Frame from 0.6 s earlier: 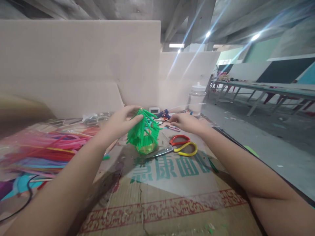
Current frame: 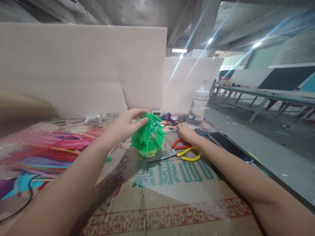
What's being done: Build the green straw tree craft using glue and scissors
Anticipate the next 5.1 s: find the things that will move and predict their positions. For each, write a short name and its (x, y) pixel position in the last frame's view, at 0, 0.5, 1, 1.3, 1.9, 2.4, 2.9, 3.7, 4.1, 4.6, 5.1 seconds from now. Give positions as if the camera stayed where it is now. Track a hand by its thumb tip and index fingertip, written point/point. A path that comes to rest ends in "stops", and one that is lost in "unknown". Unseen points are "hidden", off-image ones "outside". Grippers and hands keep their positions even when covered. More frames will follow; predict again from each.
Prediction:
green pipe-cleaner tree craft: (149, 136) (145, 137) (144, 136) (144, 136) (144, 136) (144, 136) (145, 137) (145, 137) (148, 135) (149, 135) (151, 130)
small thread snips: (174, 128) (165, 121) (162, 124) (160, 125) (159, 126) (160, 126) (160, 126) (161, 125) (168, 121) (169, 130) hidden
left hand: (149, 118)/(150, 114) (148, 119)/(146, 115) (148, 119)/(146, 116) (148, 119)/(146, 116) (150, 120)/(147, 117) (150, 119)/(147, 116) (150, 120)/(148, 116) (150, 120)/(148, 116) (145, 118)/(149, 113) (151, 120)/(151, 112) (152, 126)/(149, 109)
right hand: (179, 130)/(175, 127) (171, 117)/(169, 120) (164, 126)/(163, 120) (162, 131)/(162, 123) (161, 132)/(162, 125) (162, 132)/(162, 124) (162, 132)/(162, 124) (163, 129)/(161, 121) (171, 123)/(169, 118) (170, 134)/(166, 129) (168, 134)/(166, 132)

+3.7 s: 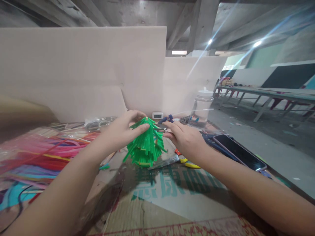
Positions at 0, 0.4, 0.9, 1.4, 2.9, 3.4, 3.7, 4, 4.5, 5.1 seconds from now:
green pipe-cleaner tree craft: (145, 143) (149, 141) (149, 140) (151, 135) stops
small thread snips: (162, 130) (169, 124) (171, 134) hidden hidden (174, 137) stops
left hand: (149, 124)/(148, 120) (145, 122)/(149, 117) (151, 124)/(151, 116) (152, 131)/(149, 112) (135, 136)/(138, 134) (134, 134)/(135, 134) (130, 129)/(131, 129) (124, 121)/(124, 128) (137, 134)/(135, 133) (135, 133)/(138, 130)
right hand: (164, 134)/(163, 125) (173, 126)/(170, 121) (172, 137)/(168, 133) (170, 138)/(168, 136) (160, 143)/(159, 140) (156, 150)/(154, 152) stops

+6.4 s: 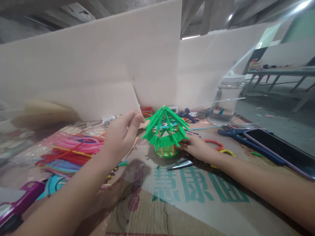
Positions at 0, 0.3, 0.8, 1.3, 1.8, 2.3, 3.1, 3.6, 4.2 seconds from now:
left hand: (143, 117)/(143, 125) (153, 131)/(147, 130) (150, 126)/(149, 127) (159, 136)/(157, 137) (148, 118)/(148, 127) unknown
right hand: (175, 146)/(174, 149) (175, 146)/(174, 148) (174, 147)/(172, 147) (174, 146)/(173, 148) (175, 146)/(173, 147) (187, 137)/(187, 132) (178, 135)/(176, 132) (193, 120)/(192, 128) (211, 102)/(216, 117)

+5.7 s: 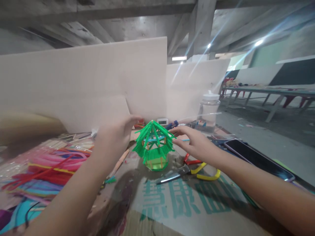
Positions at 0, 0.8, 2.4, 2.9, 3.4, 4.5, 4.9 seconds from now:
left hand: (137, 121)/(141, 120) (147, 130)/(146, 132) unknown
right hand: (174, 140)/(169, 134) (162, 136)/(156, 135) (173, 125)/(169, 125) (170, 127)/(167, 128) (163, 141)/(161, 126) (171, 142)/(164, 127) (173, 140)/(172, 141)

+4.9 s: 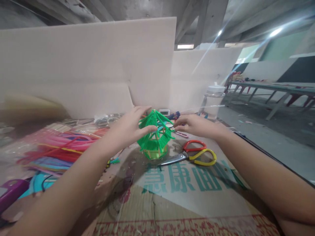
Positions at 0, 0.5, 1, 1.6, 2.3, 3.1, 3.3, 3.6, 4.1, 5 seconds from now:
left hand: (157, 127)/(153, 108) (155, 128)/(157, 108) (154, 124)/(155, 108) (149, 119)/(154, 107) (153, 134)/(152, 104) (152, 138)/(160, 108) (153, 133)/(158, 108) (151, 119)/(156, 113) (151, 117)/(152, 113) (147, 115)/(150, 111)
right hand: (175, 128)/(174, 130) (175, 131)/(175, 132) (176, 133)/(176, 135) (176, 133)/(176, 135) (173, 133)/(178, 135) (174, 134)/(176, 136) (174, 132)/(176, 134) (173, 128)/(176, 131) (177, 128)/(176, 131) (171, 122)/(167, 121)

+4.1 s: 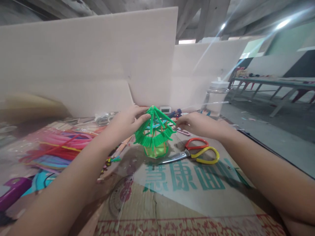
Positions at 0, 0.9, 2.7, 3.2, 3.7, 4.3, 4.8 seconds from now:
green pipe-cleaner tree craft: (155, 132) (153, 131) (153, 137) (150, 136) (160, 126) stops
left hand: (151, 115)/(153, 110) (148, 113)/(150, 109) (143, 114)/(147, 111) (138, 123)/(142, 122) (130, 117)/(133, 116) (111, 157)/(113, 159) (101, 140)/(108, 141)
right hand: (179, 126)/(177, 129) (172, 120)/(169, 119) (170, 129)/(165, 119) (161, 132)/(160, 124) (168, 122)/(169, 121) (177, 116)/(178, 106) (177, 115)/(177, 107)

